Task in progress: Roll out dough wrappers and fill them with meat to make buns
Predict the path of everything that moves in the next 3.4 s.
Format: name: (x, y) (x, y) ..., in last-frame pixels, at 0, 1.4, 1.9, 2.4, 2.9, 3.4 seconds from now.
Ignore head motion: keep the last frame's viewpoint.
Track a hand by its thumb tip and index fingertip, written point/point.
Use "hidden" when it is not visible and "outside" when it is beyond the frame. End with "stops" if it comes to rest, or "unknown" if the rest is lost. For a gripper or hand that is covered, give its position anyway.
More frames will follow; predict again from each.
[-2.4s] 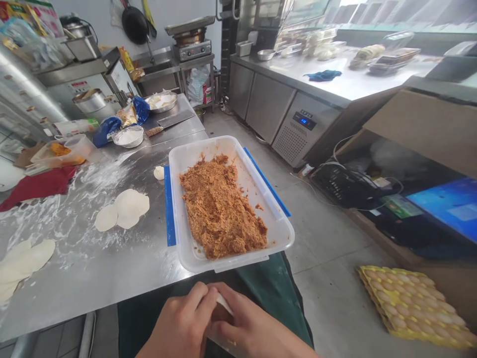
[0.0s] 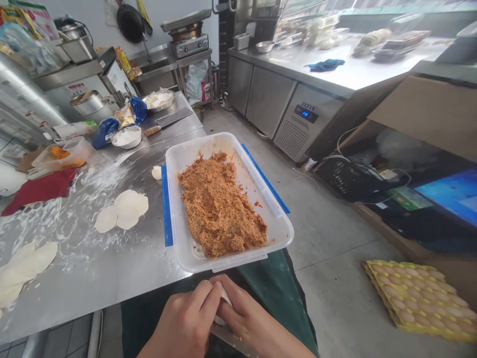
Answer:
metal filling spatula: (227, 339) (223, 343) (222, 341) (222, 343) (212, 346) hidden
left hand: (205, 309)/(224, 288) (207, 307)/(222, 287) (203, 308)/(219, 286) (200, 309)/(219, 285) (199, 310)/(214, 291) (198, 316)/(214, 297)

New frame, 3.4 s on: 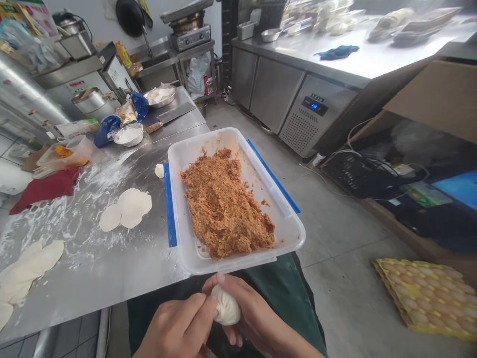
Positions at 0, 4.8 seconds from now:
pleated meat-filled bun: (225, 306) (151, 177)
round dough wrapper: (110, 218) (168, 288)
left hand: (203, 323)/(220, 302) (132, 296)/(148, 287)

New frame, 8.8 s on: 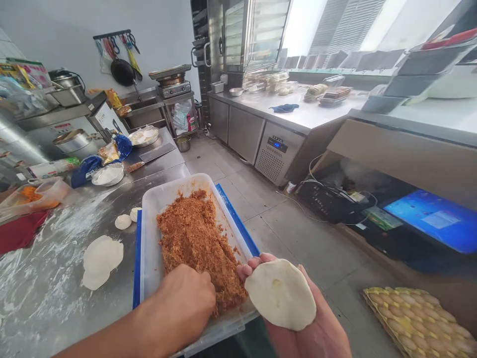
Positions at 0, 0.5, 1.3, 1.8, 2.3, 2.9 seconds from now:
round dough wrapper: (280, 293) (283, 274) (205, 295) (207, 297) (230, 287) (261, 272)
metal filling spatula: (201, 299) (191, 300) hidden hidden hidden (200, 304)
left hand: (199, 303)/(200, 305) (193, 295)/(187, 309) unknown
right hand: (301, 261)/(264, 257) (301, 243)/(262, 237) (221, 258)/(202, 250) (227, 256)/(207, 252) (239, 258)/(226, 244) (271, 245)/(252, 239)

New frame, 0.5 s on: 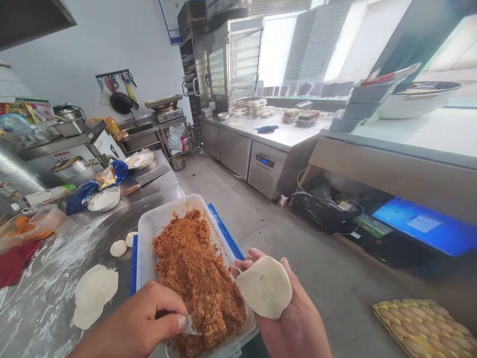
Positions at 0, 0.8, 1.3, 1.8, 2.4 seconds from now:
round dough wrapper: (265, 287) (196, 315) (197, 316) (219, 304) (248, 287)
metal filling spatula: (184, 323) hidden hidden hidden (195, 330)
right hand: (276, 256)/(246, 254) (209, 277)/(193, 270) (214, 273)/(197, 272) (225, 275)/(214, 263) (254, 261)/(238, 256)

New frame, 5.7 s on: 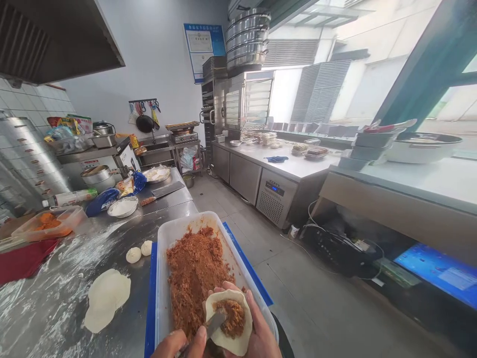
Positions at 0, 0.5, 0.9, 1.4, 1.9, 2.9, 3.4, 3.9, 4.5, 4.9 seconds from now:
round dough wrapper: (229, 320) (229, 318) (229, 314) (265, 287) (263, 304) (239, 308) outside outside outside outside
metal filling spatula: hidden hidden hidden (209, 331) (218, 344) hidden hidden outside outside outside
right hand: (241, 283)/(226, 282) (249, 285)/(226, 283) (239, 281)/(224, 277) (270, 261)/(252, 255) (268, 278)/(252, 270) (246, 275)/(232, 277) unknown

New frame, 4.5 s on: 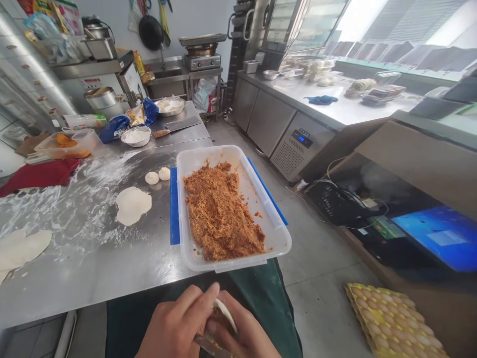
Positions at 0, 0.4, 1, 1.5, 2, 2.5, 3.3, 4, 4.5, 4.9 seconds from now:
round dough wrapper: (223, 316) (223, 317) (221, 314) (219, 310) (218, 306) (222, 297) (223, 310) (221, 308) stops
metal filling spatula: (212, 346) (212, 348) (213, 340) (210, 342) (218, 338) (219, 328) (216, 347) stops
left hand: (202, 314)/(218, 302) (204, 319)/(217, 312) (203, 307)/(214, 299) (202, 306)/(214, 296) (208, 308)/(216, 298) (202, 300)/(215, 280) (215, 320)/(218, 303) (212, 318)/(221, 300) (211, 315)/(216, 299) (213, 319)/(220, 294)
right hand: (210, 316)/(207, 318) (206, 318)/(211, 321) (211, 321)/(206, 308) (209, 298)/(206, 301) (212, 307)/(208, 309) (216, 294)/(205, 286) (215, 301)/(211, 308) (215, 305)/(209, 307) (211, 299)/(204, 300) (212, 298)/(204, 299)

